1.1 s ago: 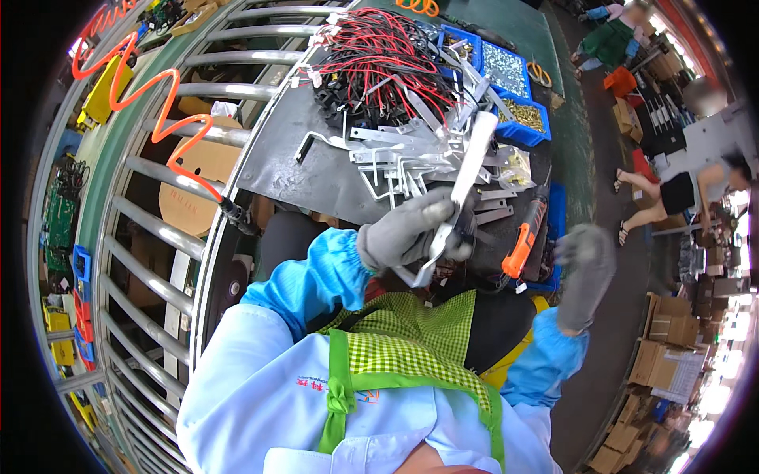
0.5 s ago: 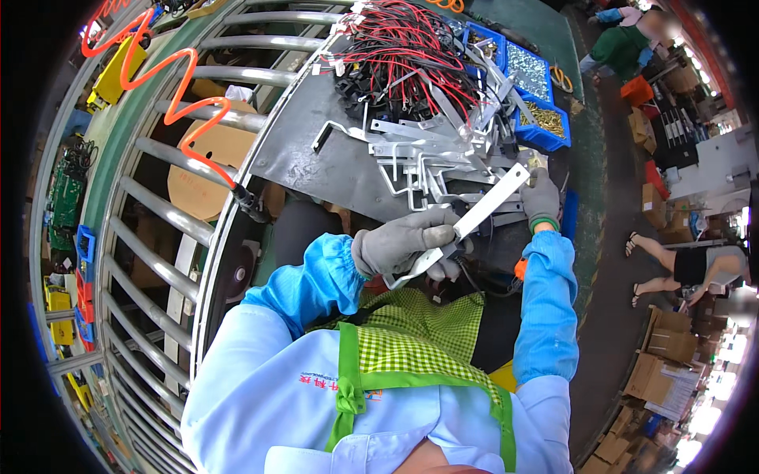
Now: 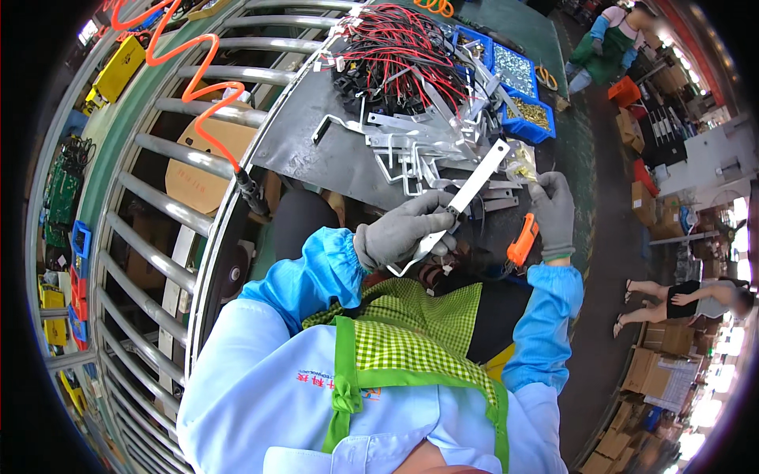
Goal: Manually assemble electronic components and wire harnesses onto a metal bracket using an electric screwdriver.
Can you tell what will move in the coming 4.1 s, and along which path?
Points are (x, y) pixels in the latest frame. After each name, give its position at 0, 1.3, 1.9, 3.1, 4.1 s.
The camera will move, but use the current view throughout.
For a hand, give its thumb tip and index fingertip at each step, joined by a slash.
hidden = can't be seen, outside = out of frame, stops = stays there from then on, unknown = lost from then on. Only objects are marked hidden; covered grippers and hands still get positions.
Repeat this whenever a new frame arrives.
bent metal bracket with black switch and wire: (454, 210) (476, 289) (483, 303) (532, 137) (619, 151)
small yellow plastic piece: (528, 180) (468, 300) hidden hidden hidden
left hand: (449, 213)/(459, 209) (458, 314)/(472, 292) (467, 323)/(477, 305) (535, 130)/(528, 139) (619, 169)/(626, 128)
right hand: (535, 187)/(537, 179) (481, 311)/(482, 298) (483, 318)/(485, 304) (558, 109)/(556, 103) (616, 157)/(616, 167)

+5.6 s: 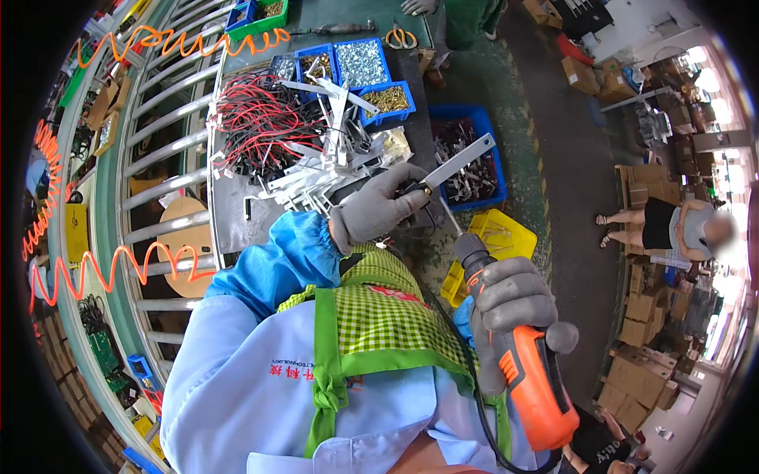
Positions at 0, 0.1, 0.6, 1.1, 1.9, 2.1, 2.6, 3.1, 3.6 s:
bent metal bracket with black switch and wire: (429, 184) (428, 188) (428, 196) (425, 204) (372, 197) (373, 202) hidden hidden hidden
orange electric screwdriver: (517, 344) (511, 350) (493, 357) (487, 336) (428, 204) (420, 204) (425, 196) stops
bunch of assembled metal brackets with wires: (356, 184) (356, 184) (356, 184) (356, 184) (356, 184) (356, 184) (343, 184) (273, 158) (553, 252)
left hand: (426, 197)/(427, 186) (427, 201)/(428, 188) (426, 212)/(425, 195) (425, 220)/(422, 203) (364, 226)/(355, 187) (364, 233)/(356, 188) (347, 225)/(351, 196) (323, 197)/(363, 182) (431, 191)/(428, 187)
right hand: (480, 393)/(553, 333) (475, 402)/(546, 346) (460, 407)/(521, 344) (458, 378)/(485, 317) (424, 205)/(415, 204) (424, 202)/(406, 194) (365, 250)/(379, 220) (382, 224)/(374, 229) (621, 268)/(617, 260)

